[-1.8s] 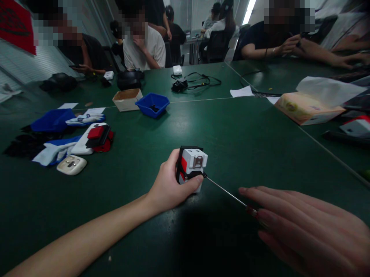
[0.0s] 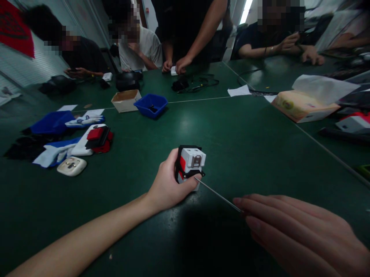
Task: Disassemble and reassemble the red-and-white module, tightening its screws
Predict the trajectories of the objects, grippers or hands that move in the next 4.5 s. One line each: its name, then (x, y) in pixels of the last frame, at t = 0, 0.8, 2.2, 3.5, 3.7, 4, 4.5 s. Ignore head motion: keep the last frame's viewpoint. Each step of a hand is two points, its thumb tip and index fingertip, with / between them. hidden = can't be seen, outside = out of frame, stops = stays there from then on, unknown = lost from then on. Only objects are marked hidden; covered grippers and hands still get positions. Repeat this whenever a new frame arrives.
left hand: (200, 174)/(193, 157) (202, 176)/(196, 156) (204, 179)/(197, 157) (205, 178)/(198, 156) (204, 179)/(198, 156) (205, 180)/(199, 157) (206, 183)/(200, 158)

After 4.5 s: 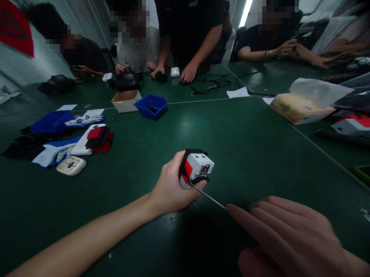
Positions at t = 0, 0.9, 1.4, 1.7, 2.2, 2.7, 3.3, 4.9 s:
red-and-white module with black frame: (196, 168) (196, 168) (195, 170) (193, 166) (191, 165) (178, 147) (135, 118) (127, 116)
small screwdriver: (224, 208) (222, 198) (218, 190) (219, 178) (211, 174) (212, 176) (209, 181) (210, 187)
left hand: (205, 183)/(199, 158) (204, 184)/(200, 158) (201, 185)/(200, 159) (199, 178)/(196, 155) (199, 176)/(195, 153) (174, 156)/(176, 134) (140, 124)/(133, 107) (111, 131)/(101, 125)
right hand: (240, 248)/(228, 216) (246, 214)/(225, 203) (228, 197)/(220, 195) (220, 180)/(215, 184) (203, 171)/(208, 180) (202, 173)/(209, 182) (203, 177)/(206, 183) (205, 181)/(209, 188)

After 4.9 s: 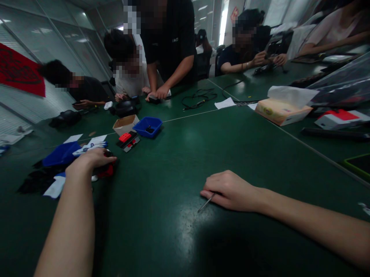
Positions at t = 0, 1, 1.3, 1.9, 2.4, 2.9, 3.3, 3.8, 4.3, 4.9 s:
small screwdriver: (209, 199) (210, 200) (210, 200) (212, 173) (210, 189) (224, 190) (223, 196) (221, 197) (221, 194) (219, 192)
black rectangular plastic frame: (105, 162) (107, 160) (106, 157) (187, 175) (210, 202) (217, 199) (215, 196) stops
red module: (106, 171) (106, 171) (106, 171) (106, 171) (106, 171) (106, 171) (111, 161) (105, 161) (145, 169) (165, 181)
left hand: (115, 156)/(106, 151) (115, 156)/(108, 154) (115, 152)/(106, 149) (192, 154)/(195, 159) (206, 167)/(212, 170) (148, 179)/(151, 174) (119, 161)/(110, 151) (108, 160)/(105, 151) (147, 172)/(150, 162) (169, 194)/(169, 172)
right hand: (203, 194)/(209, 200) (202, 195)/(209, 200) (203, 195)/(209, 201) (206, 173)/(201, 166) (205, 191)/(216, 194) (210, 184)/(232, 195) (208, 189)/(227, 199) (208, 189)/(226, 198) (208, 188)/(225, 198) (207, 185)/(222, 195)

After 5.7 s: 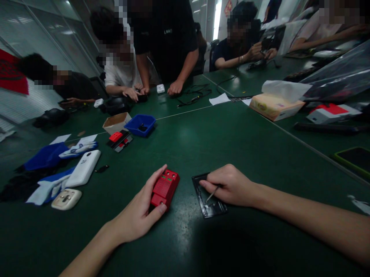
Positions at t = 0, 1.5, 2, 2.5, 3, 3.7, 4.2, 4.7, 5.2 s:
small screwdriver: (214, 192) (205, 170) (206, 163) (205, 166) stops
red module: (165, 189) (184, 199) (186, 199) stops
small black clips: (102, 168) (102, 168) (102, 168) (102, 168) (121, 176) (148, 186) (158, 194) (165, 194) (167, 193)
left hand: (164, 205)/(162, 169) (184, 226)/(181, 181) (185, 224)/(183, 180) (152, 182)/(147, 159) (131, 169)/(132, 160) (154, 187)/(157, 178) (161, 199)/(168, 186) (160, 196)/(170, 191) (159, 197)/(171, 186)
right hand: (202, 185)/(216, 195) (199, 166)/(206, 172) (201, 165)/(205, 170) (200, 174)/(207, 175) (201, 170)/(206, 175) stops

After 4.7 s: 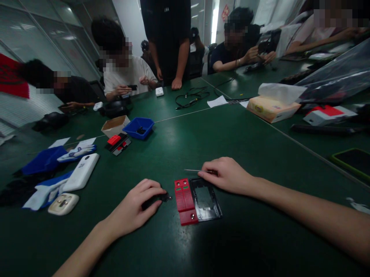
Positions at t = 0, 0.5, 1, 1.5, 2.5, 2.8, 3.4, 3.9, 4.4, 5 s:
small black clips: (162, 198) (165, 197) (168, 203) (169, 201) (165, 201) (164, 196) hidden hidden hidden hidden
left hand: (157, 200)/(167, 195) (157, 201)/(169, 190) (160, 206)/(173, 203) (166, 206)/(168, 191) (161, 203)/(172, 199) (166, 209)/(169, 184) (187, 229)/(179, 178) (187, 233)/(182, 186) stops
right hand: (198, 174)/(204, 179) (199, 174)/(203, 178) (199, 174)/(204, 178) (199, 174)/(204, 179) (202, 169)/(203, 172) (199, 174)/(199, 173) (200, 180)/(200, 179) stops

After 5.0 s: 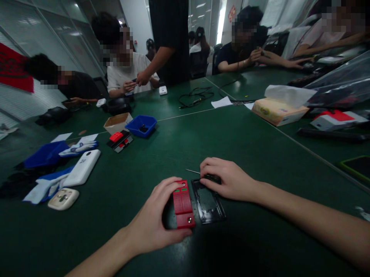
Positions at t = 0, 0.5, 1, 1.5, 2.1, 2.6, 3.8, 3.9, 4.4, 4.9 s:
black rectangular plastic frame: (209, 202) (209, 202) (209, 202) (211, 189) (219, 167) (190, 204) (191, 222) (189, 219) (187, 211) (186, 207)
left hand: (187, 233)/(184, 186) (188, 234)/(184, 186) (185, 216)/(183, 191) (183, 215)/(182, 190) (185, 223)/(183, 189) (185, 241)/(170, 172) (185, 255)/(181, 184) (184, 255)/(180, 182) (182, 256)/(182, 182) (179, 251)/(178, 179)
right hand: (202, 180)/(202, 181) (202, 180)/(201, 181) (203, 180)/(205, 182) (203, 170)/(205, 172) (213, 149)/(211, 152) (211, 234)/(197, 215) outside/(185, 227) outside/(180, 223) (195, 250)/(178, 211) (196, 238)/(179, 208)

